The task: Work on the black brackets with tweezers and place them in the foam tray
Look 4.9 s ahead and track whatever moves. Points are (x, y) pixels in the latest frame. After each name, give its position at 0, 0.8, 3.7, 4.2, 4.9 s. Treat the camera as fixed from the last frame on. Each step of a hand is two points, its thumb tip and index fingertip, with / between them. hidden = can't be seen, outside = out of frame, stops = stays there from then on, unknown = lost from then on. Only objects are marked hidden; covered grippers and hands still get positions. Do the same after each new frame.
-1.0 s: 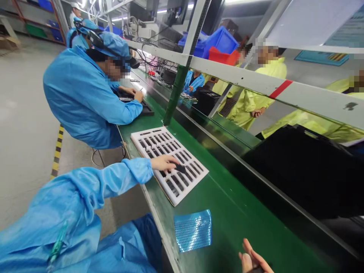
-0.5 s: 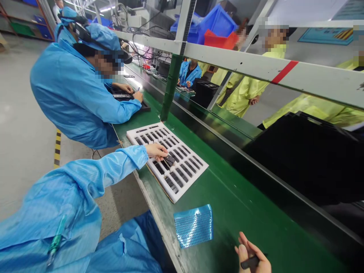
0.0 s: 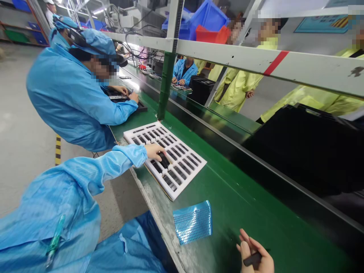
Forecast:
black tweezers: (254, 258) (253, 257) outside outside outside
blue sticker sheet: (192, 222) (192, 222) (192, 222) (186, 217) outside
left hand: (160, 159)/(165, 155) (163, 157)/(167, 156) (219, 229)/(229, 210) (200, 212)/(211, 202) (228, 263)/(234, 261)
right hand: (241, 240)/(246, 238) (241, 239)/(244, 238) (246, 262)/(253, 259) (251, 262)/(255, 256) outside

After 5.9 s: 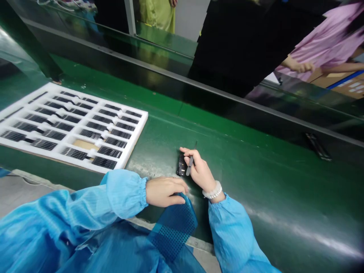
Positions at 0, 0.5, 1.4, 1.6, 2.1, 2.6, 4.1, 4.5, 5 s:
black tweezers: (191, 162) (216, 179) (203, 193) (228, 200) (215, 196) (216, 202) (211, 195) (212, 196) (218, 192)
blue sticker sheet: (173, 226) (170, 207) (177, 211) (177, 211) (181, 217) (181, 212) (174, 214) stops
left hand: (184, 200)/(182, 200) (176, 184)/(175, 185) (183, 186)/(185, 187) (183, 186)/(181, 188) (183, 188)/(189, 179) (183, 186)/(185, 187) (181, 188)/(180, 191) (182, 189)/(179, 192) (183, 187)/(181, 189)
right hand: (187, 158)/(183, 158) (211, 173)/(208, 170) (196, 188)/(195, 183) (218, 193)/(211, 178) (206, 192)/(201, 180) (201, 196)/(201, 183) (195, 193)/(194, 186) (196, 193)/(195, 186) (204, 187)/(202, 183)

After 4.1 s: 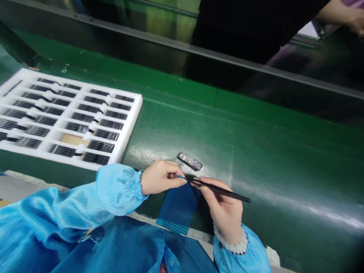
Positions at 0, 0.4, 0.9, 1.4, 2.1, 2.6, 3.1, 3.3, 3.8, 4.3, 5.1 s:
black tweezers: (220, 190) (221, 190) (229, 185) (228, 174) (227, 173) (223, 180) (235, 183) (213, 170) (204, 171) (223, 160) (209, 190)
blue sticker sheet: (179, 206) (179, 207) (178, 205) (175, 206) (175, 207) (174, 207) (175, 206) (177, 203) (174, 202) (179, 203) (180, 198)
black bracket: hidden hidden hidden hidden hidden hidden hidden (190, 164) (188, 166) (205, 154) (205, 154)
left hand: (185, 181)/(184, 183) (185, 182)/(182, 185) (186, 180)/(184, 182) (185, 180)/(183, 183) (185, 180)/(182, 183) (184, 180)/(182, 184) (184, 179)/(183, 183) (184, 175)/(184, 177) (185, 174)/(184, 175) (185, 176)/(184, 177) (192, 185)/(197, 170)
right hand: (201, 187)/(199, 179) (201, 187)/(200, 180) (211, 180)/(209, 174) (215, 167)/(213, 165) (213, 168)/(212, 165) (209, 174)/(209, 169) (218, 175)/(220, 165) (200, 171)/(199, 162) (193, 173)/(194, 168) (212, 159)/(217, 154) (193, 186)/(196, 183)

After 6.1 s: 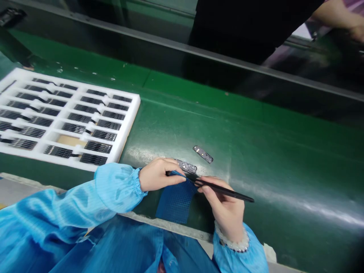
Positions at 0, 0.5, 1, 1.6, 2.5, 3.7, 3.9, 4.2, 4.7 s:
black tweezers: (222, 190) (222, 189) (222, 178) (220, 176) (220, 186) (188, 168) (188, 168) (195, 166) (207, 153)
blue sticker sheet: (176, 198) (175, 198) (173, 201) (173, 202) (172, 202) (165, 197) (166, 190) (168, 187) (172, 182)
black bracket: hidden hidden hidden hidden hidden (176, 165) (175, 162) (182, 163) (198, 147)
left hand: (185, 178)/(186, 179) (186, 179)/(185, 180) (184, 179)/(184, 180) (183, 179)/(184, 180) (183, 179)/(183, 179) (176, 173)/(178, 171) (173, 173)/(175, 167) unknown
right hand: (202, 186)/(201, 179) (202, 185)/(200, 179) (206, 173)/(205, 171) (205, 172)/(204, 170) (205, 180)/(204, 174) (184, 171)/(179, 161) (180, 170)/(179, 162) (187, 166)/(187, 156) (200, 152)/(200, 145)

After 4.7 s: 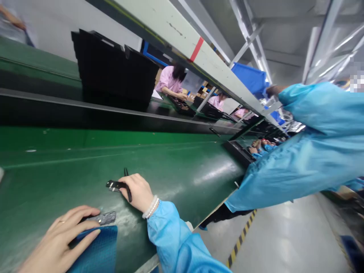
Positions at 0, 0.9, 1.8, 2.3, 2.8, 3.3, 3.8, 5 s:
black tweezers: (127, 186) (143, 199) (133, 212) (139, 202) (139, 201) (139, 201) (141, 209) (125, 214)
blue sticker sheet: (96, 250) (102, 255) (100, 269) (99, 269) outside outside outside outside
left hand: (97, 235)/(99, 224) (105, 224)/(107, 223) (108, 231)/(108, 230) (108, 230)/(107, 233) (108, 232)/(108, 235) (108, 233)/(109, 234) (108, 233)/(109, 234) (106, 237)/(103, 236)
right hand: (120, 190)/(118, 183) (138, 199)/(131, 190) (115, 225)/(111, 219) (125, 210)/(126, 206) (125, 207)/(127, 206) (125, 209)/(126, 206) (128, 215)/(127, 210) (116, 223)/(108, 219)

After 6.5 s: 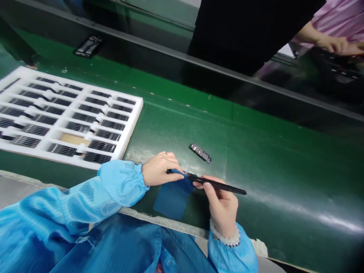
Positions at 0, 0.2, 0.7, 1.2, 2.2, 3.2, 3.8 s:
black tweezers: (217, 184) (215, 184) (215, 184) (215, 185) (216, 179) (212, 177) (211, 184)
blue sticker sheet: (173, 195) (171, 195) (172, 195) (171, 195) (166, 203) stops
left hand: (183, 177)/(182, 176) (182, 176)/(183, 177) (183, 176)/(182, 177) (183, 176)/(183, 177) (181, 184)/(181, 185) stops
right hand: (203, 183)/(202, 177) (202, 183)/(200, 178) (201, 183)/(199, 177) (201, 184)/(199, 179) (206, 177)/(204, 174) (201, 175)/(200, 173) (199, 181)/(197, 177)

